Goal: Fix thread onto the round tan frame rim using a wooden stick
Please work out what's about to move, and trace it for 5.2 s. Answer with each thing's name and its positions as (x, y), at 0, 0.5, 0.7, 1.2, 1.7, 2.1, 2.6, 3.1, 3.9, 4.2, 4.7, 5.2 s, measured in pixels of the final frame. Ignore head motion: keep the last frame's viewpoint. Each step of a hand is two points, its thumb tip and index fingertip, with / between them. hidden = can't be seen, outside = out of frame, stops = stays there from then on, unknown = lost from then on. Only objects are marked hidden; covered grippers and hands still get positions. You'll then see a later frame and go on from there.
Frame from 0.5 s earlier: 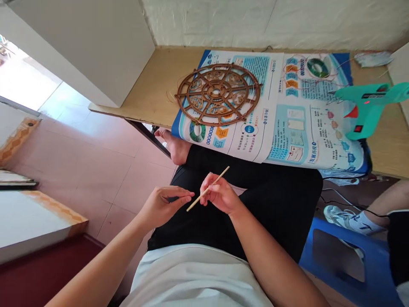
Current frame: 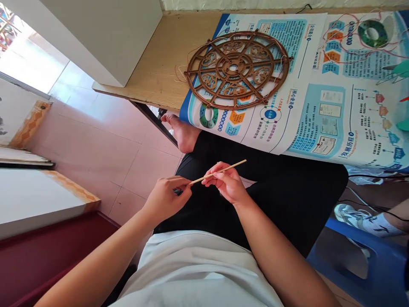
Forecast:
left hand: (190, 186)/(196, 189) (190, 181)/(189, 183) (187, 181)/(188, 184) (187, 187)/(190, 191) (187, 188)/(190, 192) (189, 192)/(193, 195) (198, 191)/(194, 200) (200, 194)/(202, 200) (189, 196)/(193, 199) stops

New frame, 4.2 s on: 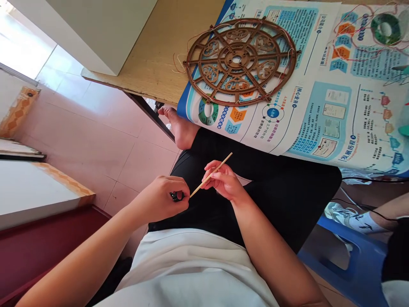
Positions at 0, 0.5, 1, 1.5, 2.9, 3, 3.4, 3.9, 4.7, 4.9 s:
thin wooden stick: (210, 176) (212, 175) (213, 175) (204, 172) (186, 180) (196, 181) (401, 100) outside (288, 58) (286, 60)
left hand: (184, 198)/(186, 203) (185, 197)/(188, 200) (185, 196)/(189, 203) (170, 179)/(171, 192) (158, 193)/(158, 200) (164, 186)/(162, 194) (201, 148)/(196, 158) (233, 103)/(238, 98) (232, 103)/(238, 105) (232, 103)/(238, 105)
right hand: (210, 172)/(205, 169) (214, 168)/(206, 168) (217, 166)/(208, 166) (204, 169)/(204, 164) (179, 178)/(178, 181) (191, 173)/(196, 180) (364, 109)/(338, 159) (282, 46)/(283, 49) (265, 82)/(265, 75) (264, 85)/(264, 75)

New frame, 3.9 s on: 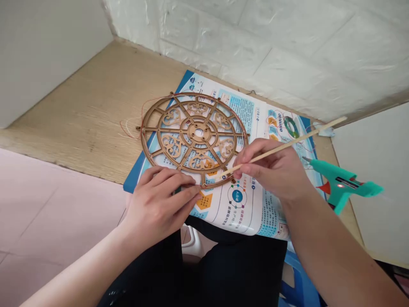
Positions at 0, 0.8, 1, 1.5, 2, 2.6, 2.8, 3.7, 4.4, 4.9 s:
thin wooden stick: (284, 146) (245, 168) (243, 168) (241, 170) (244, 165) (244, 171) (241, 171) (240, 172) (248, 169) (304, 225)
left hand: (194, 192)/(199, 191) (192, 189)/(199, 193) (192, 189)/(200, 193) (191, 189)/(201, 191) (190, 191)/(203, 189) (191, 189)/(198, 192) (192, 189)/(198, 192) (193, 186)/(197, 191) (191, 189)/(201, 190) (196, 195)/(208, 193)
right hand: (241, 167)/(241, 167) (226, 177)/(226, 176) (225, 178)/(224, 174) (223, 177)/(223, 175) (225, 173)/(227, 173) (226, 181)/(224, 176) (225, 181)/(221, 172) (226, 181)/(222, 169) (229, 177)/(228, 174) (303, 192)/(280, 186)

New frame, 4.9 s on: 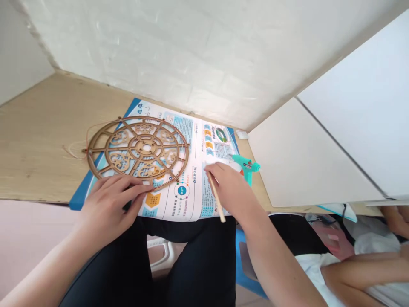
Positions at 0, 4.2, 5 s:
thin wooden stick: (215, 194) (206, 185) (206, 185)
teal hot glue gun: (247, 167) (263, 148) (245, 163)
left hand: (141, 192)/(151, 189) (138, 188)/(143, 191) (140, 196)/(144, 199)
right hand: (212, 174)/(202, 174) (245, 153)/(244, 160) (246, 166)/(252, 164)

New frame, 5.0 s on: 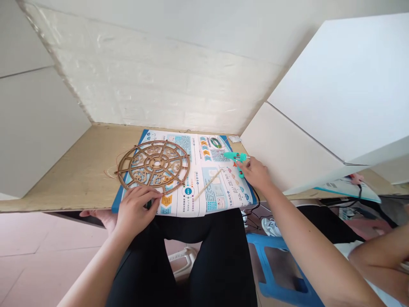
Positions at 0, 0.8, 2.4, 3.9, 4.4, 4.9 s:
thin wooden stick: (208, 184) (223, 158) (183, 182) hidden (177, 181) (176, 180)
teal hot glue gun: (239, 161) hidden (177, 166) stops
right hand: (238, 163)/(244, 161) (195, 168)/(194, 167) (174, 184)/(171, 186) unknown

